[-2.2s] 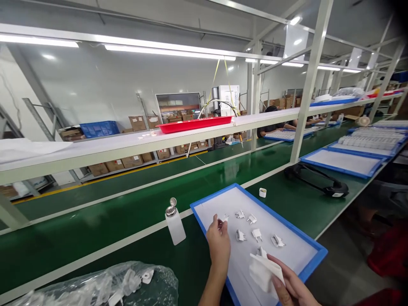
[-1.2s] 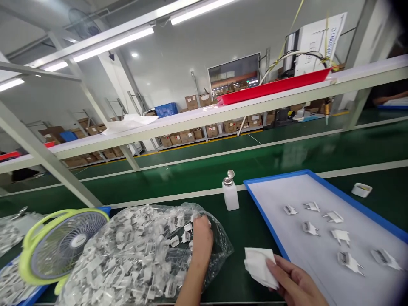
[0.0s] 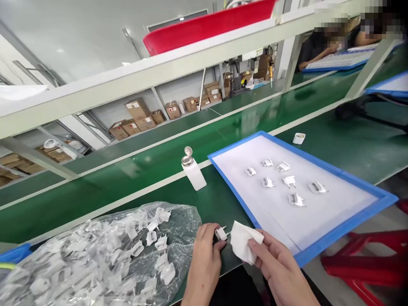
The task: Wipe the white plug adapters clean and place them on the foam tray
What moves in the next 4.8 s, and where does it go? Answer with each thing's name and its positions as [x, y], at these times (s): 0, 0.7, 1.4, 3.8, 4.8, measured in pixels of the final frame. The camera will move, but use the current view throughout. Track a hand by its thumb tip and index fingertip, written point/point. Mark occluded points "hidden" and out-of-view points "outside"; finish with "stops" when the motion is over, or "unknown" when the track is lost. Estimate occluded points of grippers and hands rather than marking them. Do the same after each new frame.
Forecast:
white wiping cloth: [245, 241] [221, 244] [225, 239] [247, 233] hidden
white plug adapter: [221, 234] [216, 242] [221, 252] [214, 250] [240, 221]
left hand: [216, 242]/[222, 229] [208, 245]/[220, 237] [204, 256]/[215, 243] [216, 255]/[214, 245] [244, 222]/[245, 210]
right hand: [250, 236]/[240, 230] [230, 262]/[215, 239] [226, 240]/[231, 265] [250, 248]/[245, 253] unknown

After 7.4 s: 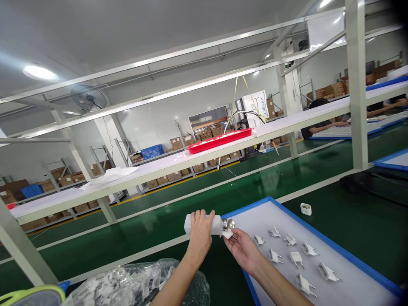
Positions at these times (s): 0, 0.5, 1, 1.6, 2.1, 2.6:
white wiping cloth: [228, 233] [226, 235] [225, 230] [245, 269] hidden hidden
white plug adapter: hidden hidden hidden hidden [175, 281] [207, 304]
left hand: [204, 232]/[214, 212] [202, 236]/[212, 215] [215, 235]/[213, 223] [210, 231]/[204, 224] [178, 289]/[176, 279] outside/[203, 291]
right hand: [233, 222]/[229, 222] [231, 223]/[227, 224] [230, 221]/[227, 223] [251, 265]/[249, 257] unknown

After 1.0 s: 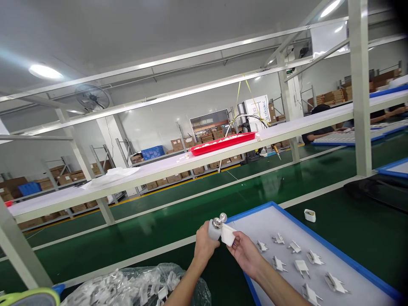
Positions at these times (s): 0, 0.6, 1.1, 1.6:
white wiping cloth: [228, 235] [249, 277] hidden hidden
white plug adapter: hidden hidden [175, 288] outside
left hand: [217, 240]/[215, 227] [212, 236]/[206, 228] [177, 296]/[176, 285] outside/[204, 299]
right hand: [233, 226]/[230, 227] [256, 273]/[252, 264] unknown

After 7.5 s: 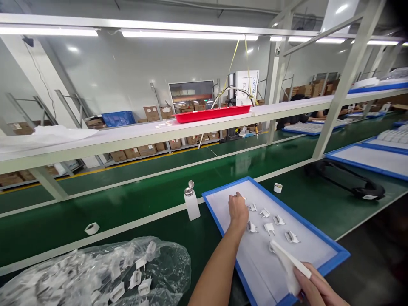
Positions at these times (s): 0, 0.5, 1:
white plug adapter: [240, 196] [225, 197] [225, 197]
left hand: [250, 199]/[245, 195] [182, 264]/[185, 276] [173, 283]/[181, 270]

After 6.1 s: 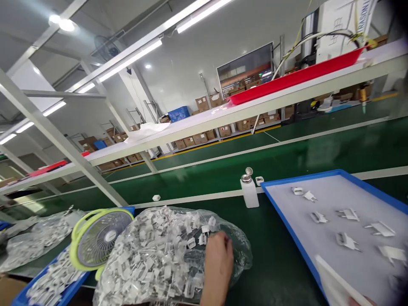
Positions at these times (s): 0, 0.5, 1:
white plug adapter: hidden [219, 241] [266, 260]
left hand: [228, 240]/[233, 246] [217, 239]/[225, 241] [257, 258]/[263, 253]

